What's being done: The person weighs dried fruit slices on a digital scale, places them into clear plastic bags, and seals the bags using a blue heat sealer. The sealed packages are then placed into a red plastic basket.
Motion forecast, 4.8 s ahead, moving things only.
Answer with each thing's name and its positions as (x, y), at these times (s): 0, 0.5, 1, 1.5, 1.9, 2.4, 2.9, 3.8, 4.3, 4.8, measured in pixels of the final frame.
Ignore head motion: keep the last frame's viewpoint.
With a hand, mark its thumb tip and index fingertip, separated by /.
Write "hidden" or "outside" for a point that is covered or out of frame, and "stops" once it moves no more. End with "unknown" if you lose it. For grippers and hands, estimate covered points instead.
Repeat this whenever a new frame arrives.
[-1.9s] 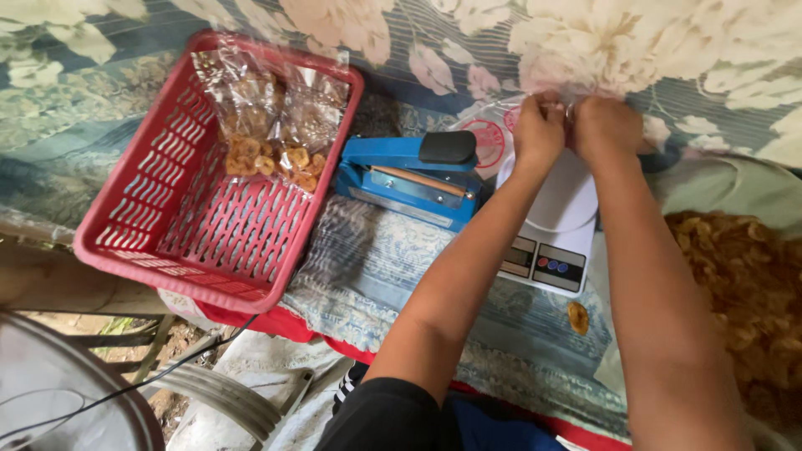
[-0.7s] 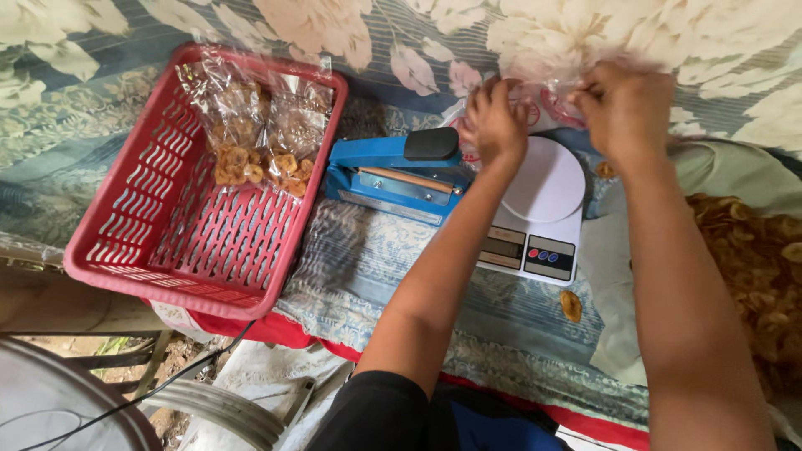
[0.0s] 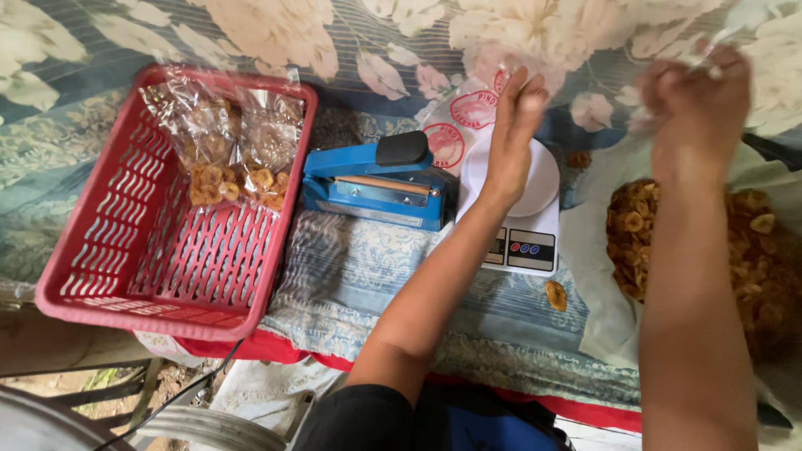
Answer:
small clear plastic bag: (695, 56) (612, 164) (601, 187) (580, 176) (598, 170) (600, 165) (599, 156) (590, 152) (597, 163) (590, 152)
left hand: (527, 103)/(519, 77) (596, 123)/(586, 132) (607, 135)/(597, 138) (602, 133)/(572, 150) (593, 130)/(583, 132) (617, 144)/(584, 135) (606, 123)/(604, 119) (583, 125)/(593, 75) (600, 120)/(611, 110) (582, 111)/(574, 112)
right hand: (669, 74)/(703, 47) (615, 136)/(619, 115) (617, 145)/(615, 135) (613, 150)/(610, 139) (627, 134)/(633, 141) (608, 167)/(621, 129) (621, 147)/(649, 147) (586, 173)/(599, 128) (613, 182)/(615, 172) (640, 234)/(638, 205)

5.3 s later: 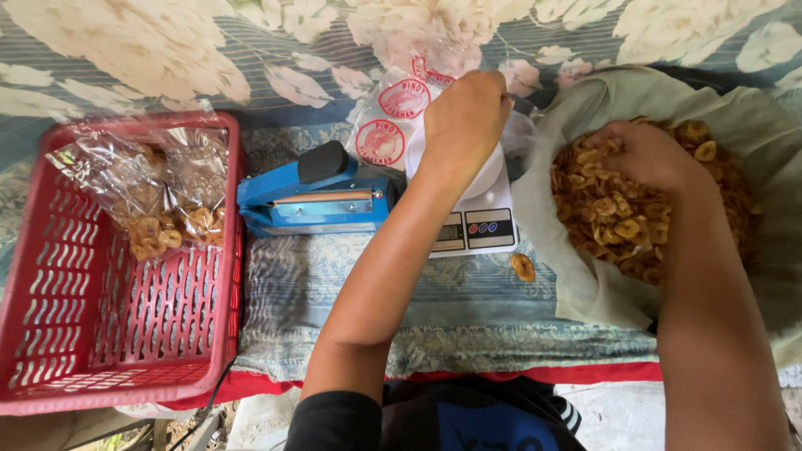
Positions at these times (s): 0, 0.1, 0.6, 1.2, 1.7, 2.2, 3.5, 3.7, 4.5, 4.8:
small clear plastic bag: (516, 132) (517, 131) (518, 132) (510, 124) (504, 113) (506, 117) (520, 125) stops
handful of dried banana slices: (601, 150) (602, 147) (573, 99) (528, 117) hidden hidden hidden hidden hidden hidden
left hand: (508, 100)/(494, 97) (509, 101)/(496, 98) (511, 104)/(495, 103) (503, 100)/(493, 99) (494, 87)/(487, 85) (492, 79)/(482, 82) (500, 89)/(490, 95) (501, 91)/(491, 97) (508, 95)/(501, 97) (506, 91)/(499, 92)
right hand: (605, 167)/(599, 141) (610, 162)/(607, 133) (583, 105)/(583, 65) (534, 134)/(521, 97) (540, 140)/(539, 117) (584, 109)/(583, 84) (626, 196)/(635, 175) (596, 184)/(593, 152) (578, 170)/(575, 156) (604, 154)/(606, 152)

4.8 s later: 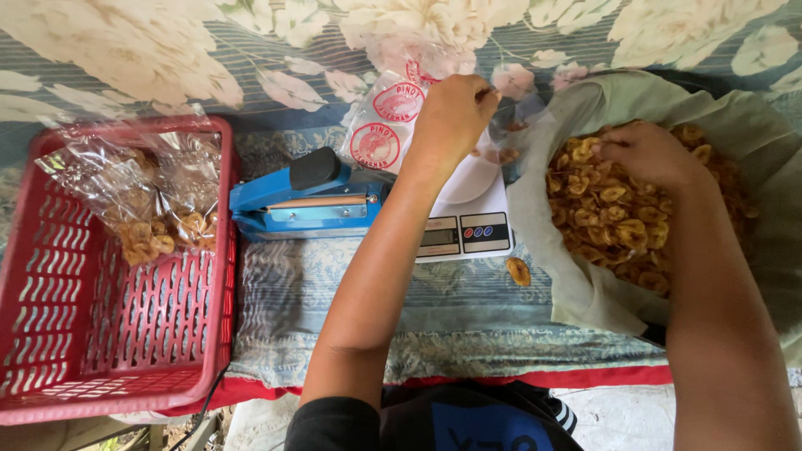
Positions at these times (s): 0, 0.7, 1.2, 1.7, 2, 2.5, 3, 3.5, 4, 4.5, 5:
few dried banana slices: (589, 148) (505, 119) hidden hidden hidden hidden hidden hidden hidden hidden hidden
few dried banana slices: hidden hidden (581, 144) (520, 110) hidden hidden hidden hidden hidden hidden hidden
yellow dried banana slice: hidden hidden hidden hidden hidden hidden hidden (530, 98) (480, 257) stops
right hand: (598, 152)/(600, 150) (517, 113)/(510, 100) (583, 155)/(595, 143) (521, 115)/(526, 100) (554, 105)/(560, 88) (604, 188)/(597, 165) (607, 149)/(600, 147) (540, 102)/(536, 88) (527, 83)/(523, 73) (573, 189)/(581, 135) (565, 194)/(571, 137)

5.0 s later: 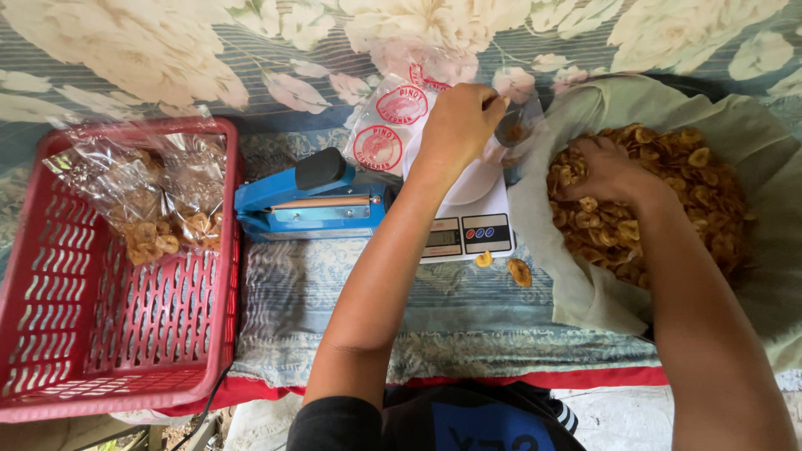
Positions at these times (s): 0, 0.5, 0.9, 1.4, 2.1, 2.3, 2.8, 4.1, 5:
handful of dried banana slices: hidden hidden hidden hidden hidden hidden hidden (596, 150) (612, 144)
right hand: (568, 198)/(574, 141) (606, 191)/(594, 160) (612, 175)/(606, 154) (601, 168)/(592, 159) (601, 171)/(601, 131) (598, 178)/(606, 129) (589, 177)/(593, 146) (593, 170)/(595, 136) (617, 137)/(614, 129)

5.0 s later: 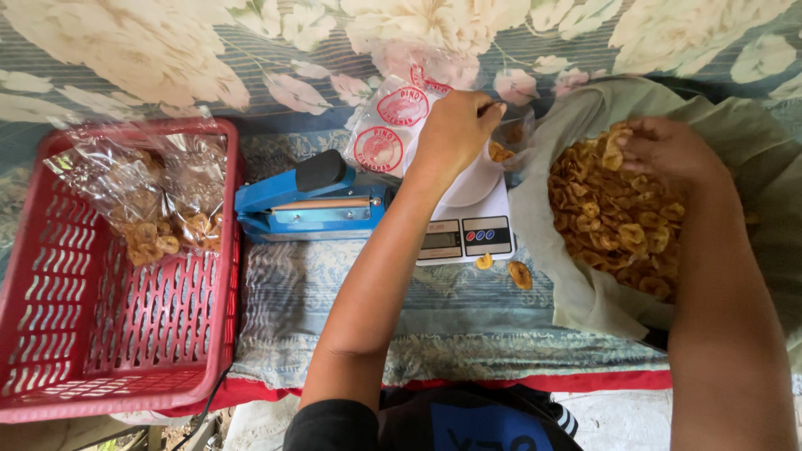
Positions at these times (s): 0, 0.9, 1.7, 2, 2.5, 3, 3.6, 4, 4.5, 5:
handful of dried banana slices: (615, 148) (516, 115) hidden hidden hidden hidden hidden hidden hidden hidden
left hand: (502, 106)/(494, 111) (493, 104)/(489, 116) (496, 103)/(492, 104) (492, 94)/(485, 97) (495, 96)/(490, 108) (495, 102)/(491, 114) stops
right hand: (620, 140)/(618, 133) (524, 113)/(512, 96) (515, 100)/(502, 75) (622, 110)/(626, 99) (629, 172)/(624, 148) (644, 165)/(642, 149) (632, 175)/(628, 154) (610, 181)/(628, 163) (620, 178)/(625, 160) (657, 149)/(654, 144)

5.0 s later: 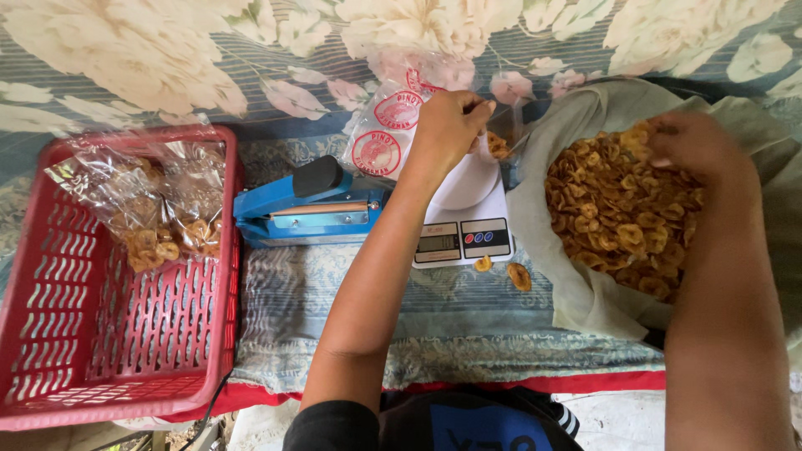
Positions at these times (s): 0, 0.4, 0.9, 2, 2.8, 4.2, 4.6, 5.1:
handful of dried banana slices: (637, 140) (534, 73) (501, 127) hidden hidden hidden hidden hidden
handful of dried banana slices: hidden hidden hidden hidden hidden (611, 149) (628, 144) (585, 81)
left hand: (492, 105)/(488, 117) (495, 103)/(494, 118) (489, 102)/(487, 111) (459, 78)/(451, 83) (485, 95)/(477, 96) (488, 107)/(480, 107) stops
right hand: (653, 144)/(651, 140) (541, 83)/(539, 71) (523, 118)/(510, 110) (533, 100)/(535, 99) (622, 141)/(621, 135) (610, 166)/(621, 136) (626, 149)/(633, 149) (597, 81)/(593, 74)

